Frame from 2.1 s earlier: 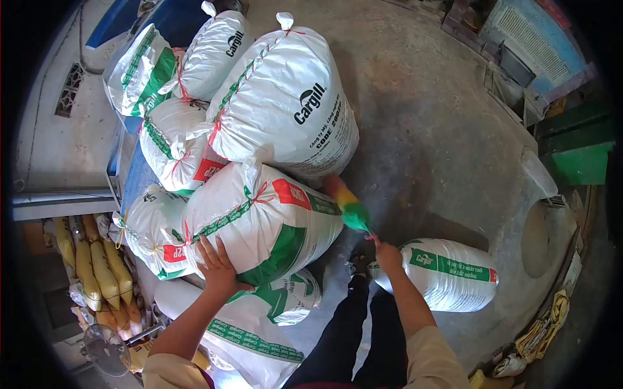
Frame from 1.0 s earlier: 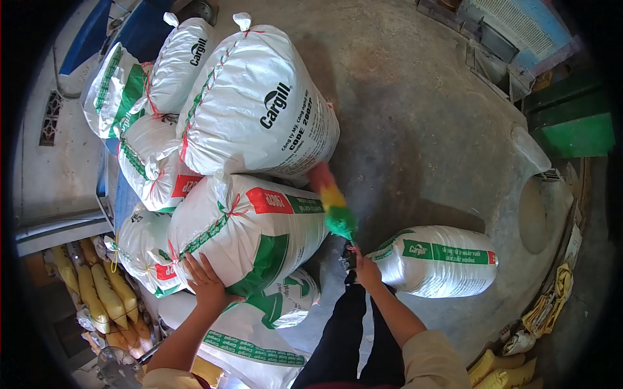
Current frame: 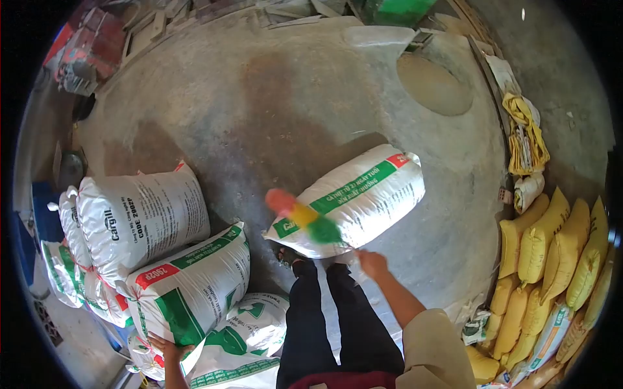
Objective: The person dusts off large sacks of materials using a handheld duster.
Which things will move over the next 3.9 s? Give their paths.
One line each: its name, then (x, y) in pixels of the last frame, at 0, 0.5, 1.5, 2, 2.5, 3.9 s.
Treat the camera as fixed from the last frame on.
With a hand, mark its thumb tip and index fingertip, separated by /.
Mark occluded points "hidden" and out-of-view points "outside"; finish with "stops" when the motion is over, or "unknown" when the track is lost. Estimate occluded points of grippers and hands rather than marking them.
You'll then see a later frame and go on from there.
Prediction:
pink, yellow and green duster: (306, 216) (379, 162) (340, 199) (366, 190) (417, 180) (267, 162)
left hand: (193, 349)/(150, 334) (221, 310)/(195, 295) (281, 250)/(282, 235) unknown
right hand: (360, 254)/(363, 258) (399, 228)/(399, 230) (387, 240)/(389, 242) (405, 237)/(408, 241) (428, 234)/(428, 239) (361, 271)/(361, 286)

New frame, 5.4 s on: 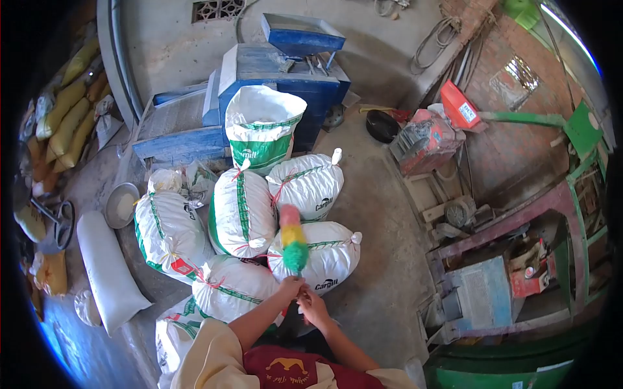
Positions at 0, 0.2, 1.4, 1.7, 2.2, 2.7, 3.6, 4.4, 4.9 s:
pink, yellow and green duster: (293, 237) (290, 230) (234, 212) (207, 234) (211, 239) (209, 243) (178, 223) (188, 221) (205, 236)
left hand: (304, 279)/(305, 281) (297, 271)/(298, 276) (246, 256)/(247, 264) (222, 269)/(228, 278) (232, 275)/(240, 283) (227, 281)/(235, 288) (193, 254)/(200, 263) (202, 262)/(203, 269) (220, 269)/(223, 278)
right hand: (302, 296)/(300, 291) (341, 266)/(337, 266) (311, 240)/(312, 228) stops

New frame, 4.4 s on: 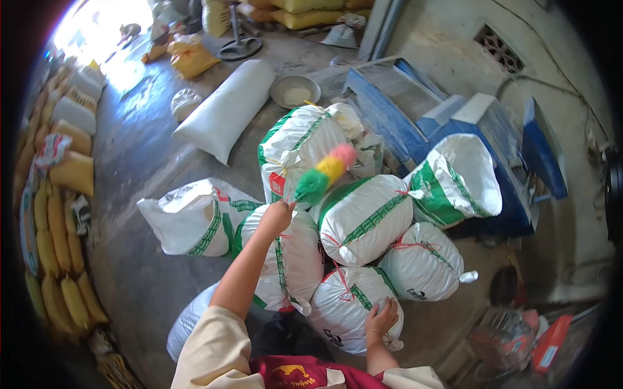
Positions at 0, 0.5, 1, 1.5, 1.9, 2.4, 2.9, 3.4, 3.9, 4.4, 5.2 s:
pink, yellow and green duster: (329, 170) (324, 196) (331, 195) (397, 226) (419, 258) (460, 283) (442, 278) (431, 274) (471, 316) (410, 312) (411, 307)
left hand: (295, 208)/(288, 210) (299, 229)/(290, 236) (303, 232)/(297, 245) (375, 281)/(374, 289) (397, 307)/(400, 306) (392, 292)/(384, 278) (394, 291)/(386, 278) unknown
right hand: (377, 306)/(389, 298) (378, 306)/(390, 299) (379, 308)/(391, 301) (381, 308)/(393, 302) (403, 314)/(393, 316) (442, 328)/(439, 329) (438, 322)/(436, 327) (435, 320)/(434, 324) (440, 337)/(437, 334) (394, 330)/(385, 333) (400, 326)/(391, 330)

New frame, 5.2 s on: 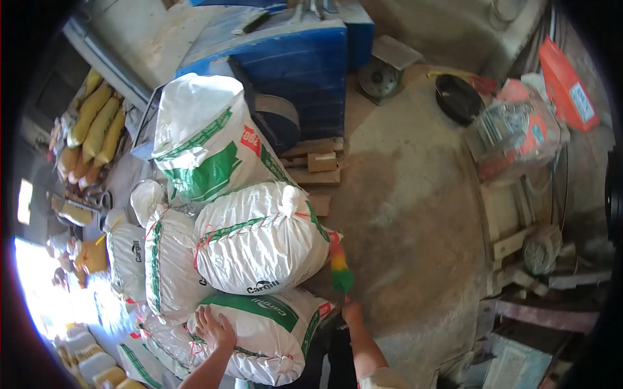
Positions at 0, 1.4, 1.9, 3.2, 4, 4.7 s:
pink, yellow and green duster: (339, 264) (336, 210) (313, 200) (302, 188) (307, 177) (313, 164)
left hand: (221, 317)/(207, 308) (225, 284)/(198, 277) (251, 207)/(233, 192) unknown
right hand: (345, 297)/(346, 305) (377, 209)/(382, 210) (353, 208)/(359, 215) (319, 206)/(323, 209) (312, 207)/(312, 211) (354, 219)/(348, 223)

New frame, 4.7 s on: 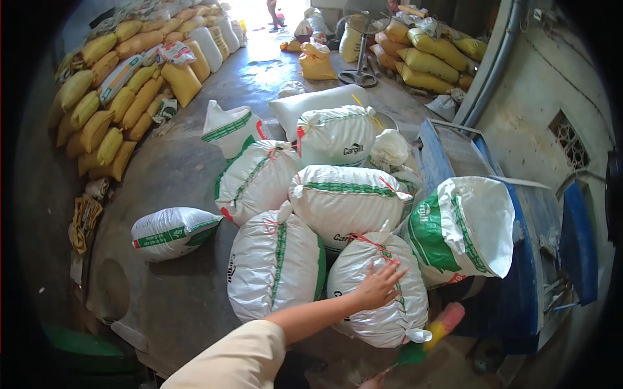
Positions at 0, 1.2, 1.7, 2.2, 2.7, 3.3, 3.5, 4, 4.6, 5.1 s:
pink, yellow and green duster: (434, 334) (332, 277) (316, 283) (343, 265) (301, 242) (208, 199) (164, 211) (128, 227) (183, 203) (130, 216)
left hand: (399, 294)/(406, 271) (254, 246)/(236, 236) unknown
right hand: (386, 368)/(381, 361) (317, 341)/(320, 341) (310, 339)/(314, 339) (314, 331)/(318, 331) (275, 314)/(288, 313) (214, 279)/(216, 279) (175, 265)/(178, 265) (138, 242)/(145, 242) (179, 223)/(176, 234) (139, 227)/(142, 230)

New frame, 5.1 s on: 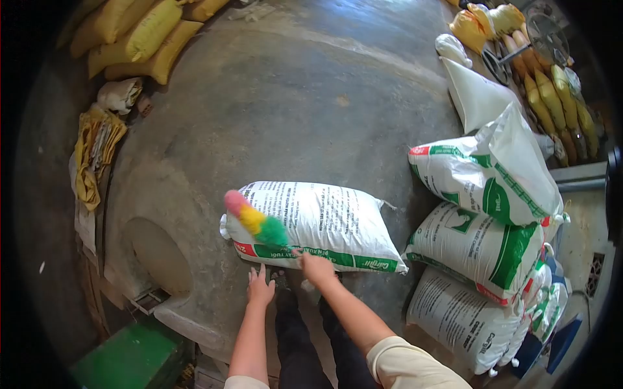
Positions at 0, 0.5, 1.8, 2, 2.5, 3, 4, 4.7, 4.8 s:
pink, yellow and green duster: (253, 220) (372, 189) (384, 226) (423, 240) (400, 266) (360, 271) (430, 300) (457, 373) (463, 378)
left hand: (271, 280)/(259, 263) (259, 245)/(253, 225) (262, 257)/(256, 227) (262, 258)/(256, 228) (252, 271)/(242, 244) (284, 317)/(271, 293) (291, 331)/(286, 307) (330, 349)/(334, 320) (345, 352)/(351, 323)
right hand: (301, 259)/(306, 262) (356, 240)/(351, 245) (376, 285)/(377, 289) (390, 289)/(387, 295) (377, 320)/(376, 322) (368, 329)/(368, 332) (390, 343)/(381, 347) outside outside

